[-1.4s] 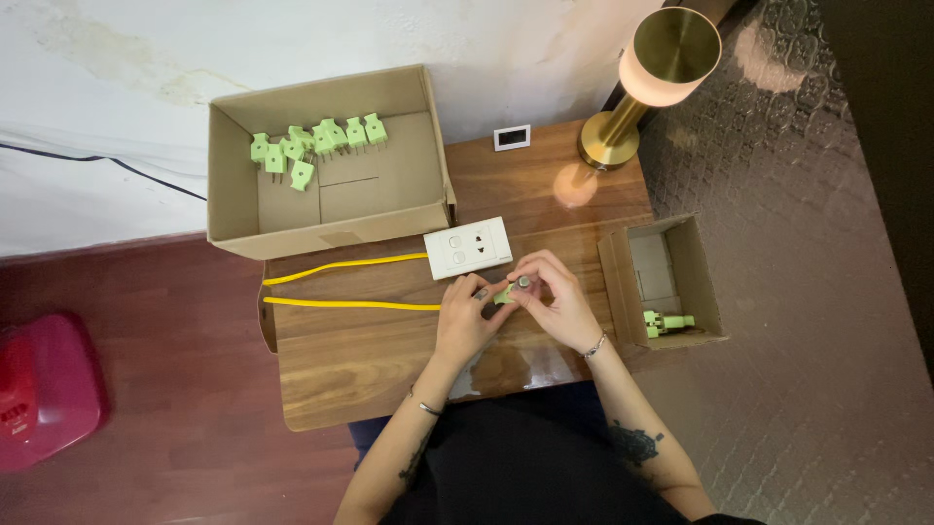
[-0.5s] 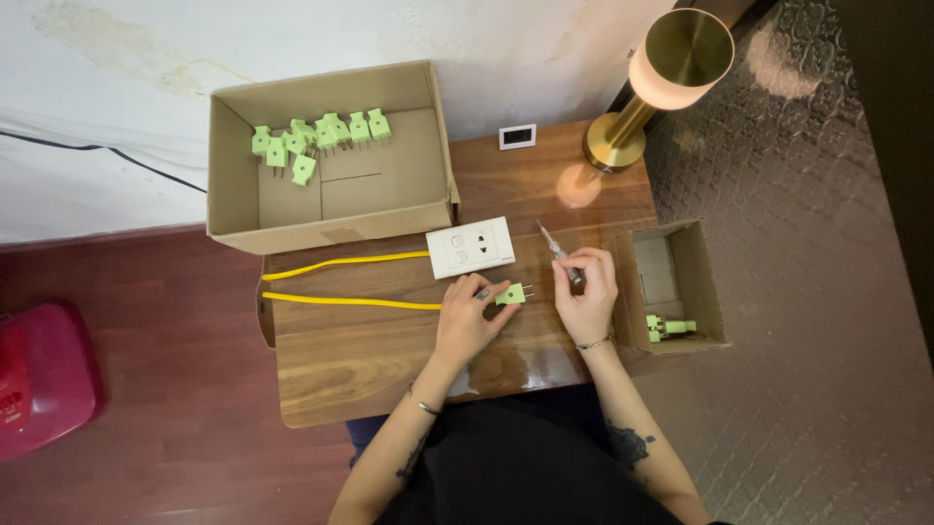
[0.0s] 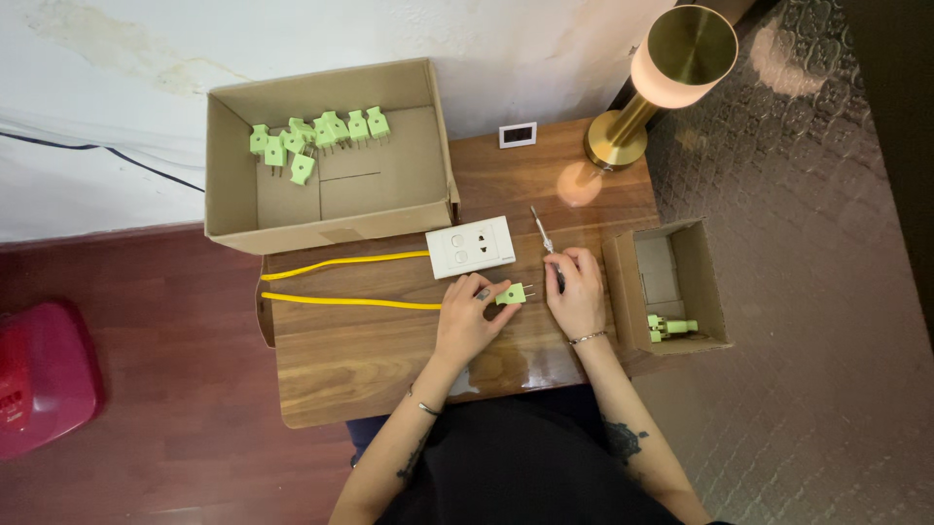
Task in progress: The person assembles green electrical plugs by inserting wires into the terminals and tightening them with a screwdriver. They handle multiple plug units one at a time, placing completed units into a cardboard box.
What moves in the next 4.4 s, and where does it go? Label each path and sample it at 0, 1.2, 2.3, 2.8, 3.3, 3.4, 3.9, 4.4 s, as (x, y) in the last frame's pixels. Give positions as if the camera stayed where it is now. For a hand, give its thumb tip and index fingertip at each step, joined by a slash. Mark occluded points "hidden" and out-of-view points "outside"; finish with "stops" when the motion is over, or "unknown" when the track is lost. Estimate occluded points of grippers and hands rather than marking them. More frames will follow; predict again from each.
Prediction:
green plug cover: (512, 293) (513, 303) (508, 303) (509, 303) (523, 281) (526, 278) (518, 278) (516, 280)
left hand: (516, 304)/(508, 285) (512, 318)/(510, 296) (485, 317)/(487, 309) stops
right hand: (551, 268)/(549, 262) (541, 286)/(533, 281) (515, 315)/(514, 295) (516, 317)/(514, 296) (526, 292)/(530, 270) (530, 289)/(532, 268) (528, 285)/(519, 273) (527, 286)/(517, 274)

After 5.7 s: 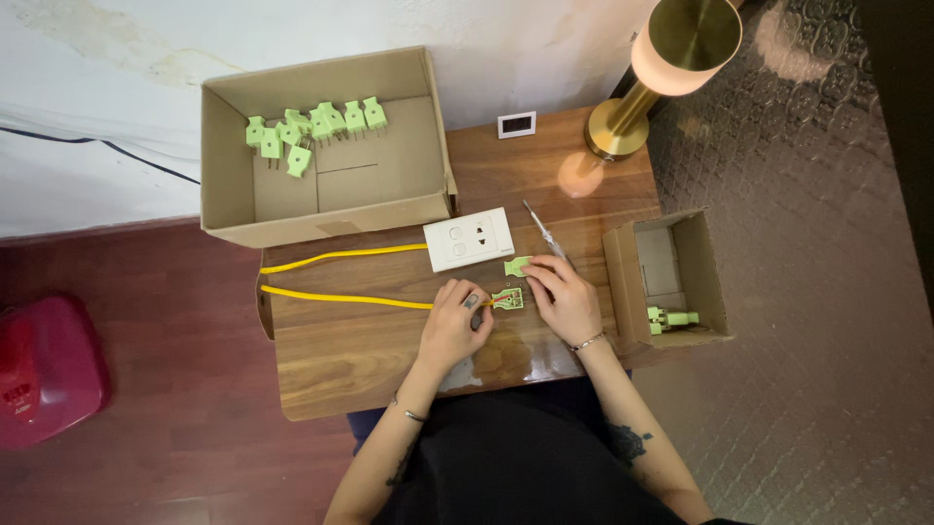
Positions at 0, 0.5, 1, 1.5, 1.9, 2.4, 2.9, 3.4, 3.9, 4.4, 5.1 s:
left hand: (484, 311)/(486, 306) (484, 311)/(486, 306) (484, 310)/(486, 306) (484, 308)/(486, 306) (484, 309)/(486, 306) (484, 309)/(486, 306) (484, 310)/(486, 307) (485, 310)/(486, 307) (485, 311)/(486, 307) (471, 311)/(486, 301) (467, 283)/(471, 284)
right hand: (530, 280)/(523, 272) (536, 296)/(532, 291) (535, 294)/(530, 291) (545, 285)/(543, 283) (543, 285)/(539, 280) (531, 307)/(532, 301) (542, 292)/(540, 291) (545, 293)/(543, 291) (522, 305)/(522, 287) stops

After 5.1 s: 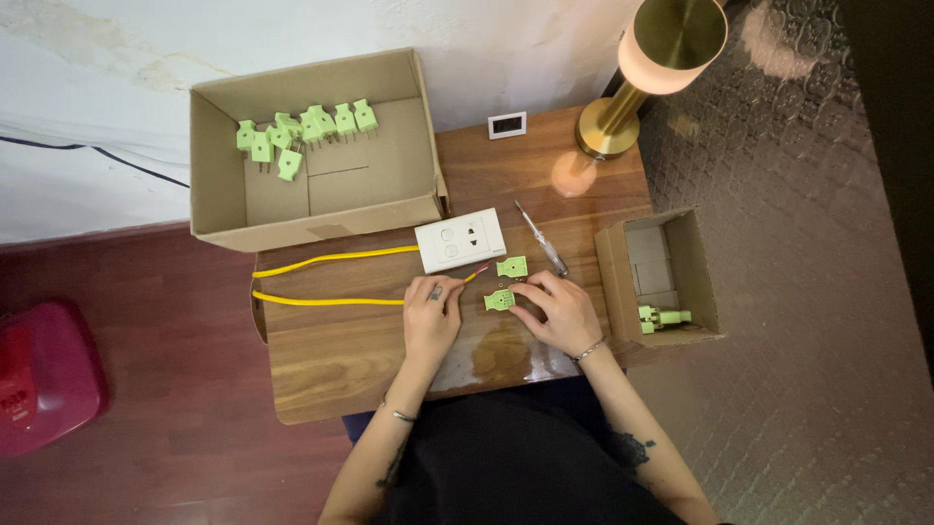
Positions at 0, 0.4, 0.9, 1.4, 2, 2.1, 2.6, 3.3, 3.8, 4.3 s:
left hand: (459, 285)/(462, 285) (461, 278)/(468, 279) (453, 278)/(460, 277) (449, 279)/(455, 279) (442, 285)/(450, 284) (443, 286)/(450, 284) (455, 279)/(462, 278) (449, 280)/(455, 278) (497, 310)/(493, 291) (498, 311)/(497, 291)
right hand: (512, 308)/(512, 290) (512, 307)/(512, 290) (513, 308)/(513, 289) (513, 307)/(511, 289) (513, 307)/(511, 288) (513, 307)/(511, 287) (512, 307)/(511, 288) (512, 306)/(511, 287) (513, 307)/(511, 288) (527, 295)/(524, 288)

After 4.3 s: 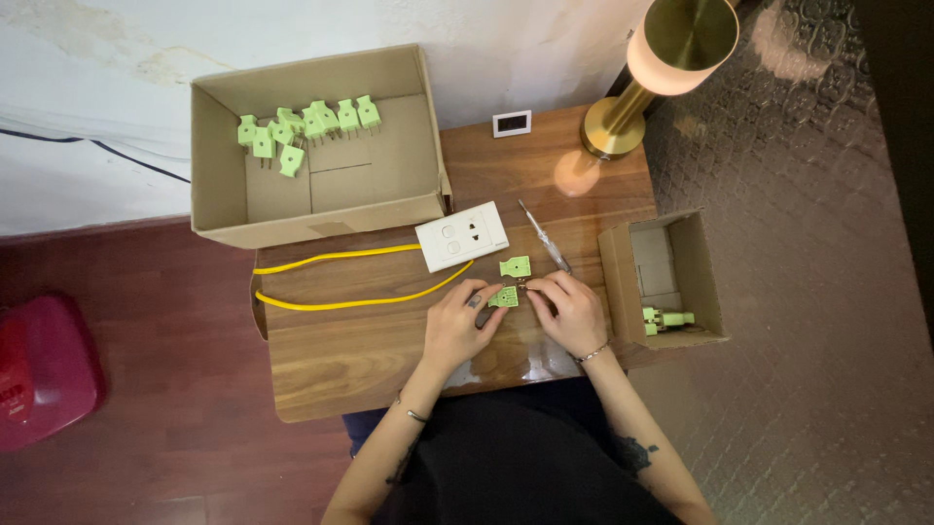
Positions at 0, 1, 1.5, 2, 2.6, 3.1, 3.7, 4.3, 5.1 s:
right hand: (531, 295)/(528, 288) (524, 299)/(523, 298) (522, 298)/(521, 297) (535, 283)/(534, 278) (528, 293)/(526, 292) (526, 294)/(523, 292) (523, 299)/(516, 292) (524, 282)/(518, 264) (527, 277)/(528, 255)

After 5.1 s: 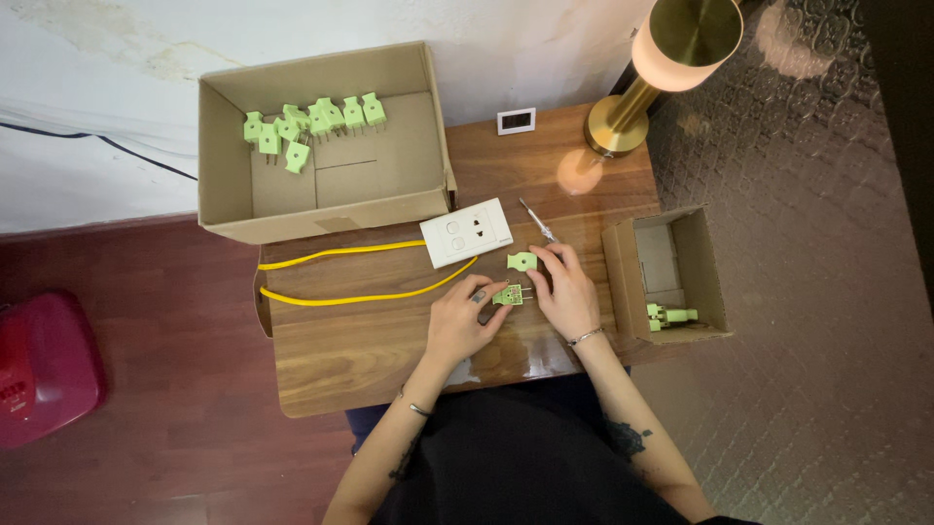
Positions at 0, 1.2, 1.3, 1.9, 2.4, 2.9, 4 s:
green plug cover: (522, 261) (508, 293) (508, 293) (508, 294) (507, 295) stops
right hand: (531, 273)/(532, 251) (516, 306)/(514, 285) (516, 307)/(513, 285) (517, 309)/(513, 285) (516, 307)/(513, 287) (514, 304)/(513, 291) (518, 307)/(519, 292)

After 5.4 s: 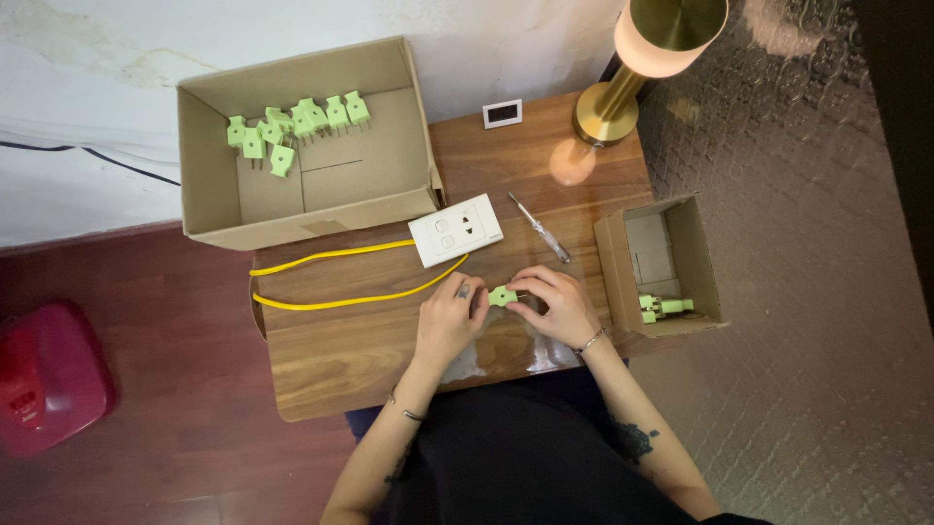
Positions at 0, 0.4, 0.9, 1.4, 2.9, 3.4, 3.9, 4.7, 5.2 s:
green plug body: (502, 296) (508, 295) (510, 296) (510, 297) (505, 294) (503, 297) (503, 297) (507, 301) (497, 278)
green plug cover: (502, 298) (510, 297) (510, 298) (510, 298) (506, 297) (504, 297) (504, 297) (507, 299) (497, 277)
left hand: (481, 295)/(480, 291) (500, 306)/(500, 300) (500, 304)/(502, 297) (498, 308)/(501, 300) (496, 305)/(499, 300) (499, 307)/(500, 297) (497, 308)/(501, 297) (493, 312)/(501, 301) (496, 292)/(493, 279)
right hand: (511, 304)/(510, 290) (511, 302)/(511, 290) (510, 302)/(511, 289) (511, 302)/(510, 289) (510, 302)/(510, 289) (510, 303)/(509, 289) (508, 304)/(509, 290) (507, 309)/(509, 287) (518, 284)/(513, 275)

